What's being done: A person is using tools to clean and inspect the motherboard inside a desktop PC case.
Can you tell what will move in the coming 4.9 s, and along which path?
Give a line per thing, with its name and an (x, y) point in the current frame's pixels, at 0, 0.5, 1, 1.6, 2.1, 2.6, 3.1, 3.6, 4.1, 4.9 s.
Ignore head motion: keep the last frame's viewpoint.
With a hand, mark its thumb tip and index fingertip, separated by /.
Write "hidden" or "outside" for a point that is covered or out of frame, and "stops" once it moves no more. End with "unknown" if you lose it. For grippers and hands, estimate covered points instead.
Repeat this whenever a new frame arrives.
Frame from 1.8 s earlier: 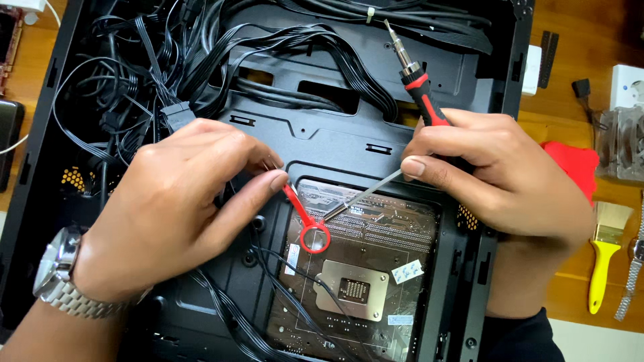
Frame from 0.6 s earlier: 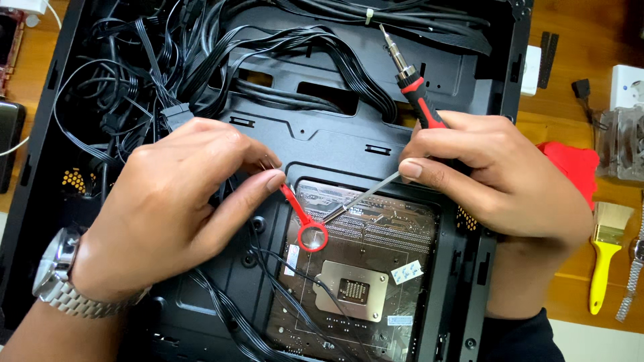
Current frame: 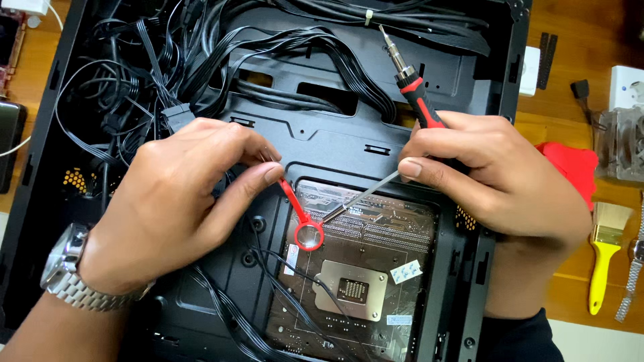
left hand: (274, 169)/(269, 167) (272, 172)/(268, 169) (275, 173)/(271, 173) (279, 175)/(272, 173) (279, 180)/(269, 179) (278, 181)/(268, 179) (279, 180)/(267, 180) (277, 184)/(265, 184) (284, 189)/(265, 190) (285, 195)/(271, 193)

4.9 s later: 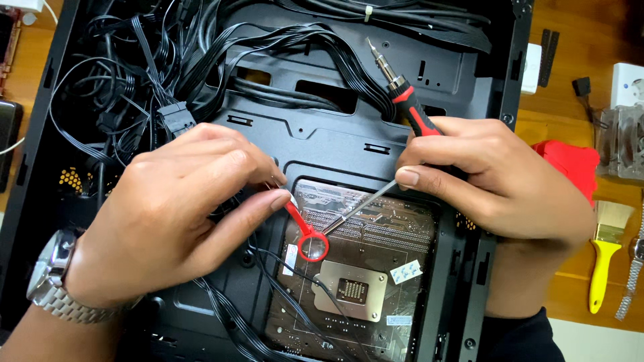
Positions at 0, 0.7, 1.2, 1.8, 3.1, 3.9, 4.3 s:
small red magnifying glass: (306, 230) (308, 234) (307, 239) (308, 241) (309, 244) (309, 241) (327, 259)
red and black screwdriver: (411, 110) (410, 114) (408, 116) (408, 117) (409, 117) (426, 110) (420, 135)
thin metal rod tool: (359, 206) (360, 211) (361, 214) (363, 215) (367, 219) (383, 222) (396, 245)
left hand: (282, 195)/(269, 193) (285, 199)/(272, 196) (285, 203)/(276, 201) (287, 206)/(279, 203) (287, 214)/(279, 206) (286, 210)/(276, 205) (309, 228)/(296, 218)
right hand: (402, 173)/(417, 191) (404, 178)/(415, 193) (404, 181)/(417, 196) (404, 182)/(416, 196) (410, 183)/(419, 196) (426, 178)/(447, 193) (434, 201)/(470, 209)

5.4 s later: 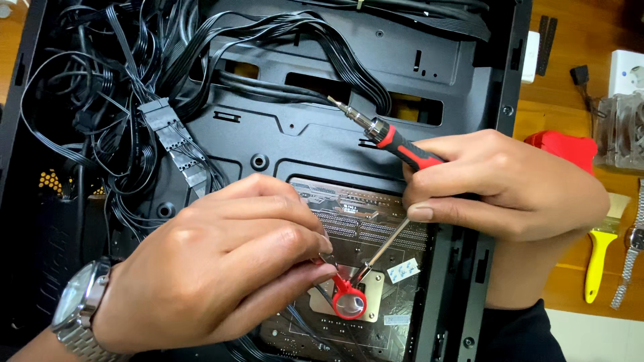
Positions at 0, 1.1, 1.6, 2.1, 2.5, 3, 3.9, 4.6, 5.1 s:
small red magnifying glass: (342, 288) (338, 277) (334, 276) (339, 275) (340, 291) (351, 288) (345, 277) (337, 275) (338, 279)
red and black screwdriver: (401, 147) (405, 136) (407, 133) (406, 133) (404, 133) (406, 133) (406, 133) (403, 137) (398, 144)
left hand: (329, 270)/(316, 261) (324, 258)/(311, 250) (323, 242)/(312, 236) (325, 253)/(316, 246) (329, 270)/(317, 253) (343, 271)/(331, 261) (336, 259)/(325, 249) (326, 255)/(315, 245) (328, 259)/(317, 250)
right hand: (417, 213)/(429, 221) (417, 205)/(440, 213) (419, 199)/(457, 205) (418, 202)/(461, 203) (418, 205)/(435, 212) (419, 205)/(440, 213) (421, 204)/(449, 212) (415, 206)/(435, 212) (414, 214)/(414, 215)

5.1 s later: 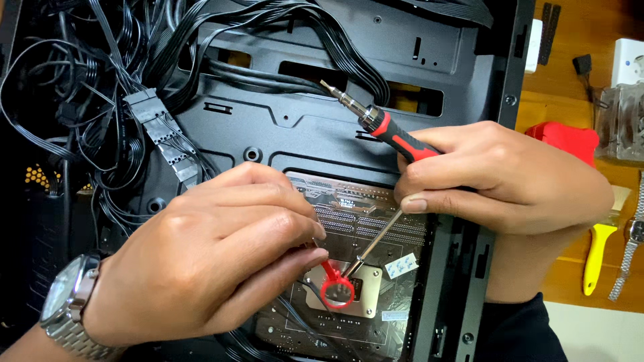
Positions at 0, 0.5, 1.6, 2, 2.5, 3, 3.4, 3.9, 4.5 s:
red and black screwdriver: (396, 137) (396, 135) (402, 125) (405, 122) (408, 121) (404, 121) (405, 116) (408, 113) (406, 99)
thin metal rod tool: (374, 242) (373, 241) (373, 234) (376, 234) (382, 233) (383, 229) (390, 221) (394, 221) (384, 216)
right hand: (412, 209)/(412, 210) (411, 207)/(409, 210) (412, 198)/(428, 207) (413, 196)/(454, 198) (419, 197)/(441, 207) (407, 207)/(418, 206) (407, 214)/(406, 202) (413, 211)/(411, 202) (394, 210)/(399, 198)

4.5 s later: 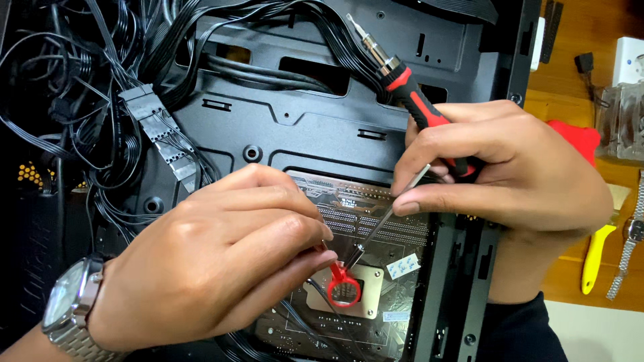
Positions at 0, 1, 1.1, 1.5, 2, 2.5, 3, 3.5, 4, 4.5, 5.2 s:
red and black screwdriver: (411, 96) (418, 79) (419, 77) (414, 85) (402, 105) (403, 106) (401, 110) (400, 113) (402, 106) (398, 113) (398, 114)
thin metal rod tool: (386, 215) (391, 193) (389, 190) (392, 195) (389, 218) (392, 218) (393, 221) (394, 222) (397, 217) (396, 220) (396, 223)
left hand: (330, 257)/(316, 248) (322, 260)/(313, 247) (320, 261)/(312, 247) (320, 261)/(309, 250) (329, 267)/(318, 253) (331, 259)/(319, 249) (336, 271)/(319, 256) (335, 273)/(319, 258) (337, 259)/(323, 247) stops
right hand: (398, 209)/(402, 197) (406, 164)/(401, 176) (401, 160)/(402, 167) (406, 167)/(409, 176) (407, 195)/(403, 197) (406, 196)/(406, 199) (408, 199)/(407, 201) (408, 202)/(408, 204) (410, 193)/(412, 199) (409, 200)/(410, 204) (409, 201)/(409, 204)

